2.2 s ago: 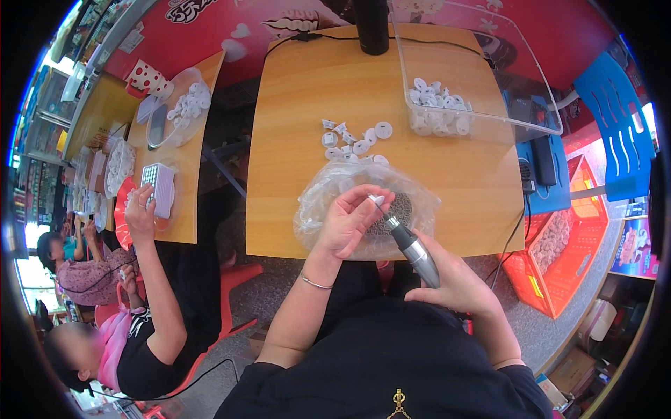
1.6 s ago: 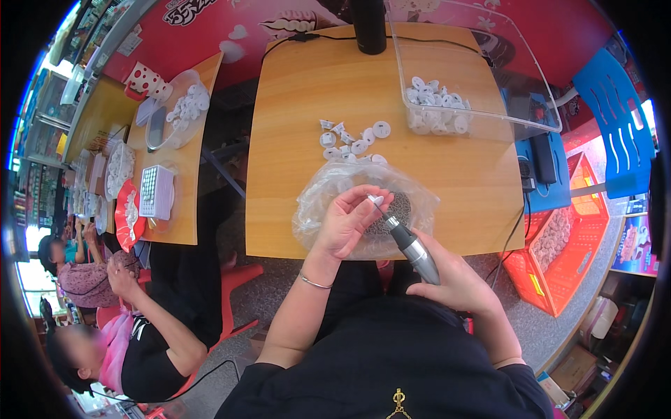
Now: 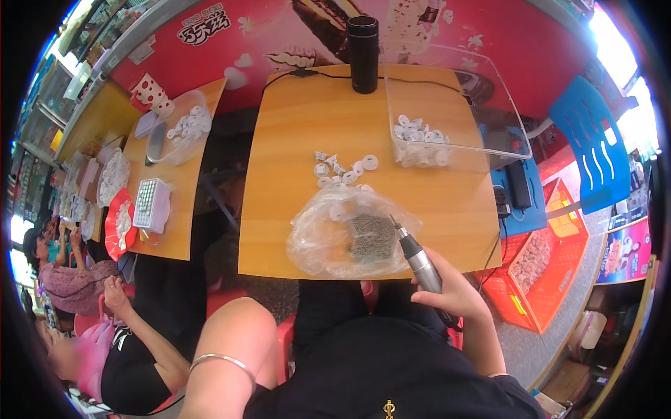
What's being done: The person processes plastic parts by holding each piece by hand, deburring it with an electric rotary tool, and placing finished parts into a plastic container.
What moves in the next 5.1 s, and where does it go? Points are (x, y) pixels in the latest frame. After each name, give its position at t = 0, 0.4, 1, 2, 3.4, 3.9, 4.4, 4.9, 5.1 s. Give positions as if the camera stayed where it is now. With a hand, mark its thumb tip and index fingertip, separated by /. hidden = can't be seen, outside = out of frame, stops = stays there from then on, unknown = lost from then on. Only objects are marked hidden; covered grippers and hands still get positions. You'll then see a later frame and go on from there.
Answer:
electric rotary tool: (418, 261) (435, 252) (434, 251) (435, 254) (410, 272) stops
white plastic part: (370, 162) (370, 162) (370, 162) hidden (351, 226) (356, 228) stops
right hand: (415, 296)/(420, 245) (426, 285)/(434, 235) (429, 281)/(435, 234) (431, 287)/(436, 239) (408, 310)/(408, 254) (407, 309)/(408, 253) (406, 308)/(410, 251) stops

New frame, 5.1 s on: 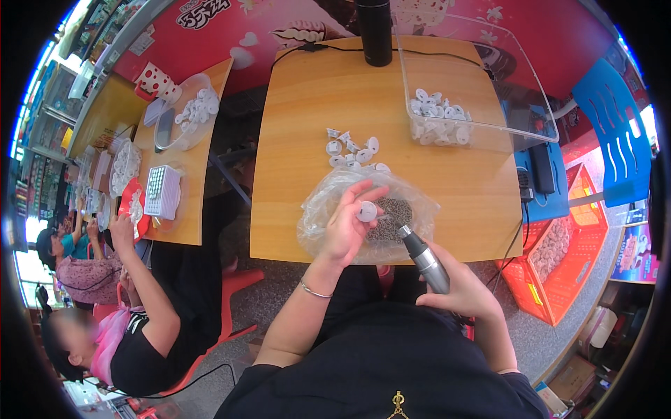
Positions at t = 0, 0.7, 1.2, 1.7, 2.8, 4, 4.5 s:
white plastic part: (367, 212) (375, 203) (380, 206) (383, 206) (388, 207) stops
left hand: (362, 193)/(372, 181) (370, 198)/(380, 184) (371, 198)/(384, 189) (375, 199)/(386, 191) (381, 203)/(390, 196) stops

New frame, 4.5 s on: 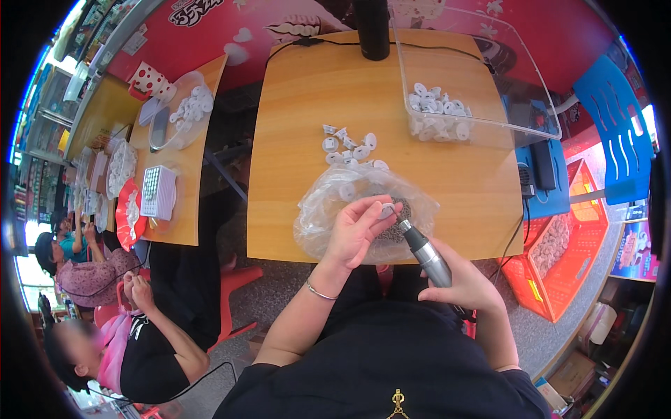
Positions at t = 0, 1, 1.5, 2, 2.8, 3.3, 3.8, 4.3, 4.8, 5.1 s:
electric rotary tool: (426, 253) (422, 255) (426, 254) (450, 247) (441, 254) (439, 255) (438, 256) (423, 260) stops
left hand: (378, 201)/(390, 196) (381, 206)/(389, 197) (381, 203)/(388, 195) (443, 98)/(441, 87) (367, 144)/(363, 141) (387, 222)/(384, 214) (385, 215)/(383, 214) (379, 198)/(388, 202) stops
right hand: (421, 297)/(425, 235) (419, 294)/(422, 235) (423, 296)/(426, 234) (442, 286)/(451, 230) (435, 293)/(440, 237) (433, 293)/(438, 239) (432, 294)/(437, 239) (418, 304)/(423, 239) stops

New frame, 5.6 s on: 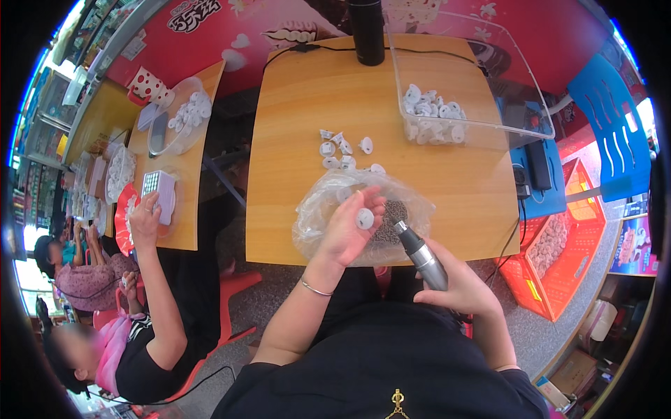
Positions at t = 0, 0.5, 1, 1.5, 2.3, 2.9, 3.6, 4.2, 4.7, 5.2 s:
electric rotary tool: (421, 257) (429, 256) (422, 260) (415, 262) (415, 261) (416, 260) (420, 260) (424, 259) (433, 252) (449, 255)
white plastic part: (365, 218) (363, 196) (368, 205) (374, 208) (379, 207) (380, 208) (381, 210) (381, 212) (382, 210) hidden
left hand: (363, 196)/(378, 189) (355, 198)/(363, 183) (354, 198)/(369, 190) (361, 198)/(376, 189) (368, 201)/(379, 192) (372, 204)/(383, 194) (373, 205)/(383, 196) (371, 202)/(382, 198) (369, 195)/(379, 196) (445, 103)/(439, 94)

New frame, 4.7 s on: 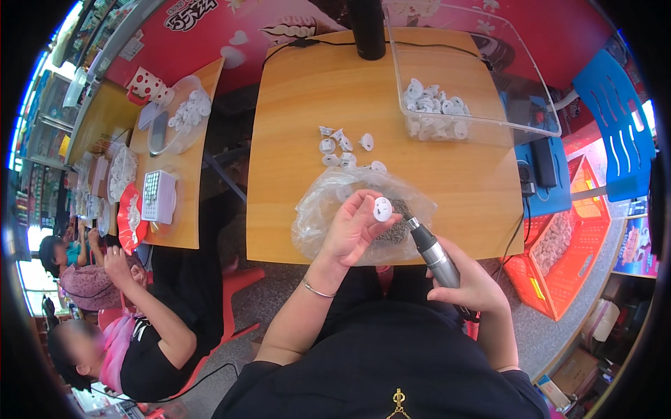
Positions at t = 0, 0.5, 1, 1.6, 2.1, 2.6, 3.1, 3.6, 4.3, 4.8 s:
electric rotary tool: (434, 253) (450, 257) (436, 251) (423, 263) (419, 262) (418, 260) (418, 260) (430, 259) (431, 259) hidden
white plastic part: (366, 141) (366, 141) (366, 141) (366, 141) (366, 141) (366, 141) (366, 141) (366, 141) (369, 173) (370, 197)
left hand: (369, 195)/(380, 195) (447, 99)/(440, 90) (386, 211)/(384, 204) (372, 207)/(373, 202) (372, 203)/(379, 197) (371, 202)/(382, 200) (376, 205)/(387, 203) (362, 155)/(354, 146) (360, 164)/(359, 168) (359, 197)/(361, 193)
right hand: (428, 297)/(432, 234) (442, 296)/(450, 239) (433, 290)/(435, 233) (418, 304)/(422, 243) (414, 304)/(418, 241) (412, 303)/(417, 238) (413, 301)/(419, 238) (423, 301)/(428, 236) (423, 303)/(427, 237) unknown

